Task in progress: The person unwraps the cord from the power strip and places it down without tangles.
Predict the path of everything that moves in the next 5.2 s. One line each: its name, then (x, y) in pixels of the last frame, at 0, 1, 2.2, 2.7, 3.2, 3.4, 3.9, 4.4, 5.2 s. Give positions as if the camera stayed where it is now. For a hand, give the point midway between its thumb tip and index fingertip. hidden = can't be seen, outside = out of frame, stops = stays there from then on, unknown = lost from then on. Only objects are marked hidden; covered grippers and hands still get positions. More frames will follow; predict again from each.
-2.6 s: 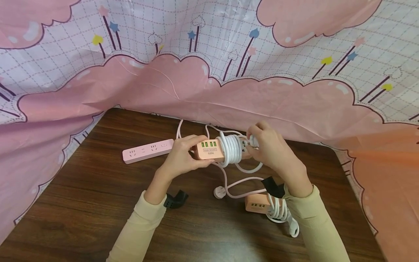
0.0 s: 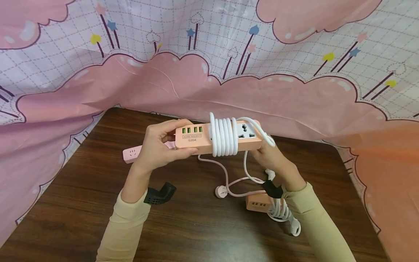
peach power strip with white cord: (219, 136) (206, 128) (217, 141) (210, 132) (206, 128) (207, 129) (210, 130) (212, 134) (204, 124)
left hand: (196, 138) (186, 131) (194, 141) (188, 134) (184, 131) (185, 131) (187, 132) (189, 136) (182, 129)
right hand: (242, 135) (259, 165) (256, 142) (268, 165) (256, 171) (253, 171) (241, 162) (254, 143) (277, 173)

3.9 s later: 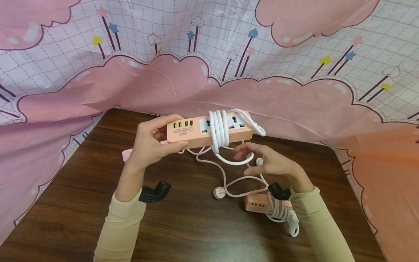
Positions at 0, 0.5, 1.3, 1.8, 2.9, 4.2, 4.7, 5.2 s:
peach power strip with white cord: (209, 130) (212, 135) (204, 125) (205, 125) (218, 134) (209, 129) (217, 135) (215, 135)
left hand: (187, 132) (190, 137) (182, 129) (184, 129) (197, 136) (186, 131) (195, 135) (192, 136)
right hand: (240, 163) (253, 144) (276, 173) (274, 179) (238, 165) (261, 181) (240, 159) (241, 153)

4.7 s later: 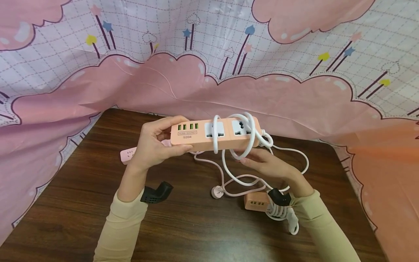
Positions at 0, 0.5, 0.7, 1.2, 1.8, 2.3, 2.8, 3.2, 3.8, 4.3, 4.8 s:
peach power strip with white cord: (215, 134) (212, 134) (212, 134) (198, 127) (203, 126) (211, 131) (207, 134) (192, 133) (137, 143) (115, 162) (117, 174)
left hand: (192, 135) (189, 136) (188, 136) (176, 131) (180, 130) (188, 133) (184, 136) (169, 135) (122, 146) (102, 166) (106, 175)
right hand: (239, 158) (238, 152) (254, 143) (276, 161) (256, 175) (232, 181) (249, 154) (290, 139) (321, 149) (322, 166) (309, 179)

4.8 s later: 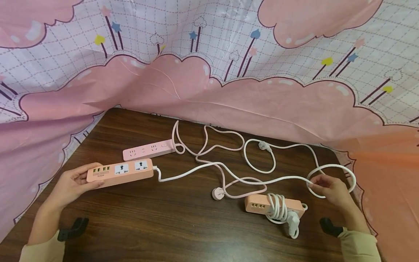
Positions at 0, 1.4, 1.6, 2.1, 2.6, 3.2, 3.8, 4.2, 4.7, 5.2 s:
peach power strip with white cord: (120, 172) (122, 179) (124, 178) (135, 180) stops
left hand: (109, 173) (111, 183) (112, 181) (158, 166) (199, 169) (238, 184) (259, 206) (261, 202) (265, 196) (267, 203)
right hand: (310, 183) (291, 182) (292, 184) (303, 192) (307, 199) (303, 202) (300, 204) (299, 205) (301, 206) (303, 203)

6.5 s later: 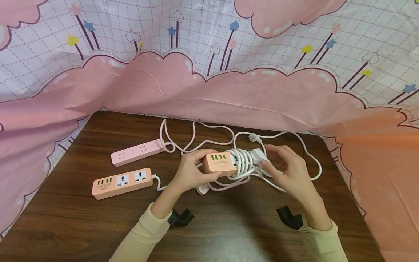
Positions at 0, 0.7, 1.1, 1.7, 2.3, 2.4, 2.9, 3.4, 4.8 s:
peach power strip with white cord: (235, 162) (225, 157) (223, 153) (207, 137) (213, 141) (214, 142) (218, 147) (214, 150) (197, 135)
left hand: (221, 162) (208, 157) (206, 154) (189, 140) (192, 142) (194, 144) (196, 146) (192, 148) (173, 136)
right hand: (265, 154) (247, 151) (247, 148) (248, 164) (240, 176) (239, 169) (222, 163) (241, 147) (259, 187)

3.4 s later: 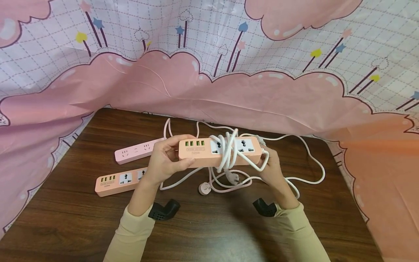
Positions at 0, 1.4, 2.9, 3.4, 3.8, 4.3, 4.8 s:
peach power strip with white cord: (220, 151) (203, 135) (201, 139) (197, 133) (198, 135) (211, 144) (209, 146)
left hand: (198, 149) (180, 136) (178, 140) (173, 135) (175, 136) (188, 144) (186, 146)
right hand: (247, 149) (263, 189) (281, 158) (264, 179) (259, 173) (245, 145) (245, 147)

